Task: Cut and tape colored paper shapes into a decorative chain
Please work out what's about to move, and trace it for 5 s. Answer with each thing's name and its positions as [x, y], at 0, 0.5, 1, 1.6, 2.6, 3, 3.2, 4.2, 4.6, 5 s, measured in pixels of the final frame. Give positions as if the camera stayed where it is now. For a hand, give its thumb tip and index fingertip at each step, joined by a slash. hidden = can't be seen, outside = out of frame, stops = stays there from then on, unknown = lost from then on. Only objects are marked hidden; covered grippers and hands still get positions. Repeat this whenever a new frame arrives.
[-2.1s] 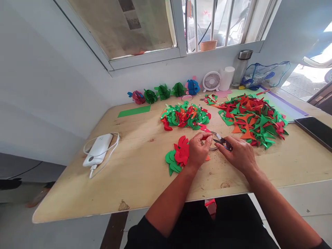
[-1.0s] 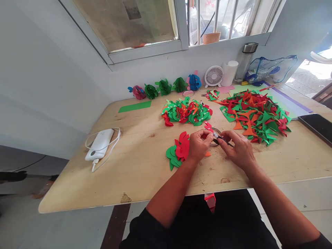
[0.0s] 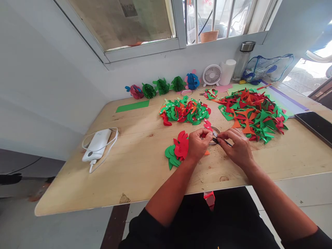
red paper chain: [208, 126] [209, 127] [207, 125] [203, 127] [221, 125] [217, 124] [215, 125] stops
blue-handled thread snips: [220, 141] [221, 142] [221, 142] [219, 141] [227, 147] [227, 147] [227, 147] [227, 147] hidden hidden
left hand: [212, 134]/[213, 137] [212, 134]/[214, 137] [211, 133]/[213, 136] [206, 131]/[208, 127] [220, 136]/[218, 135] [217, 135]/[216, 135] [215, 134]/[215, 133] stops
right hand: [219, 139]/[218, 139] [218, 139]/[218, 143] [222, 136]/[221, 130] [221, 138]/[221, 126] [224, 134]/[228, 120] [227, 132]/[229, 121] [225, 134]/[223, 129] [219, 138]/[214, 135] [219, 139]/[213, 134] [219, 140]/[212, 133]

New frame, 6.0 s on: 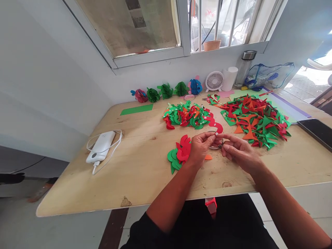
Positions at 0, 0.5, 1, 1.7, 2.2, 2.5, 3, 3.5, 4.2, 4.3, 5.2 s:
red paper chain: [217, 127] [217, 126] [217, 126] [217, 126] [217, 126] [217, 127] [217, 128] [218, 128] [218, 129] [219, 130] [222, 133]
left hand: [218, 136]/[218, 135] [217, 136]/[218, 134] [217, 137]/[218, 134] [218, 137]/[218, 135] [218, 137]/[218, 134] [218, 137]/[217, 134] [218, 136]/[217, 136] [219, 136]/[218, 137] [219, 136]/[218, 137] [222, 138]/[219, 138] [225, 141]/[221, 145]
right hand: [223, 145]/[216, 136] [223, 145]/[215, 136] [224, 145]/[215, 136] [224, 145]/[215, 137] [224, 144]/[216, 137] [224, 145]/[215, 137] [223, 146]/[214, 139] [222, 145]/[214, 140] [226, 139]/[221, 137] [226, 139]/[223, 137] [225, 139]/[225, 144]

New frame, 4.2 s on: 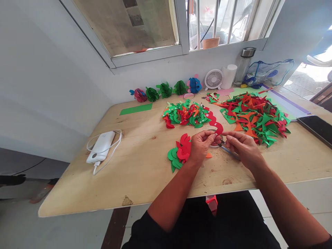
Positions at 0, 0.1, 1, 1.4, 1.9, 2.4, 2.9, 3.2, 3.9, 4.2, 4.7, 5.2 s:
red paper chain: [217, 127] [219, 128] [221, 131] [221, 131] [215, 133] [211, 134] [220, 137] [220, 138] [221, 143] [221, 145] [204, 133] [209, 136]
left hand: [218, 134]/[218, 135] [221, 136]/[219, 136] [224, 139]/[221, 142] [217, 135]/[216, 134] [217, 133]/[211, 131] [217, 134]/[212, 132] [228, 145]/[225, 138] [227, 145]/[225, 138] [222, 143]/[223, 137] [221, 143]/[222, 141] [203, 132]/[203, 132] [208, 135]/[207, 137]
right hand: [226, 137]/[221, 135] [226, 136]/[223, 135] [225, 137]/[225, 142] [224, 138]/[224, 142] [221, 143]/[221, 146] [218, 144]/[219, 146] [224, 137]/[223, 141] [224, 137]/[223, 141] [225, 137]/[224, 140] [225, 136]/[225, 141] [224, 137]/[222, 138] [220, 136]/[218, 138]

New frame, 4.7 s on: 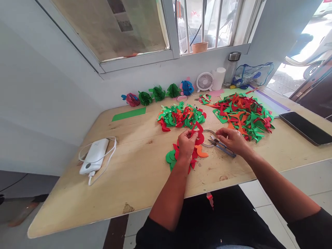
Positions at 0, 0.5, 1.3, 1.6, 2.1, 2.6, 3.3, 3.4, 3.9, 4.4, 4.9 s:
red paper chain: [199, 134] [204, 137] [209, 140] [210, 141] [209, 139] [208, 138] [209, 141] stops
left hand: [199, 133]/[198, 133] [204, 136]/[203, 137] [209, 139]/[210, 138] [210, 139]/[210, 139] [209, 138]/[208, 138] [209, 137]/[206, 139] [209, 137]/[211, 133] stops

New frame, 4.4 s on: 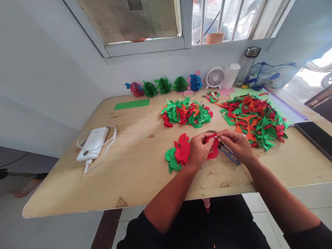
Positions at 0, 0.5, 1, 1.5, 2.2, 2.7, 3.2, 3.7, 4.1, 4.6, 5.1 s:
left hand: [216, 139]/[217, 137] [215, 139]/[216, 136] [217, 138]/[216, 137] [216, 139]/[216, 139] [216, 139]/[216, 139] [215, 138]/[215, 138] [212, 138]/[212, 139] [213, 138]/[212, 140] [217, 139]/[214, 139] [222, 141]/[219, 144] [216, 139]/[213, 142]
right hand: [220, 137]/[216, 139] [220, 137]/[216, 139] [220, 137]/[216, 140] [220, 138]/[216, 141] [219, 138]/[214, 140] [219, 139]/[214, 139] [217, 141]/[210, 138] [218, 139]/[213, 136] [219, 138]/[215, 139] [220, 138]/[220, 141] [224, 133]/[223, 138]

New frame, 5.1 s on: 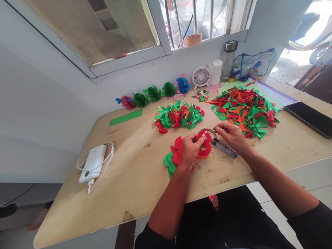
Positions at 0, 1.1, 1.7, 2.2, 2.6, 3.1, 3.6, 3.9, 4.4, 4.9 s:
red paper chain: [205, 143] [203, 143] [203, 143] [204, 144] [204, 144] [211, 148] [205, 144] [202, 141] [203, 139] [204, 136]
left hand: [207, 136]/[206, 139] [204, 136]/[205, 138] [203, 137]/[205, 138] [203, 137]/[205, 138] [204, 138]/[206, 139] [211, 145]/[214, 146] [205, 138]/[206, 138] [201, 135]/[202, 137] [203, 136]/[205, 134] [207, 138]/[209, 136]
right hand: [215, 129]/[215, 134] [216, 137]/[212, 138] [216, 138]/[215, 138] [216, 138]/[215, 139] [215, 137]/[216, 139] [216, 137]/[215, 139] [214, 131]/[216, 133] [209, 138]/[209, 130] [206, 136]/[208, 126] [212, 132]/[214, 124]

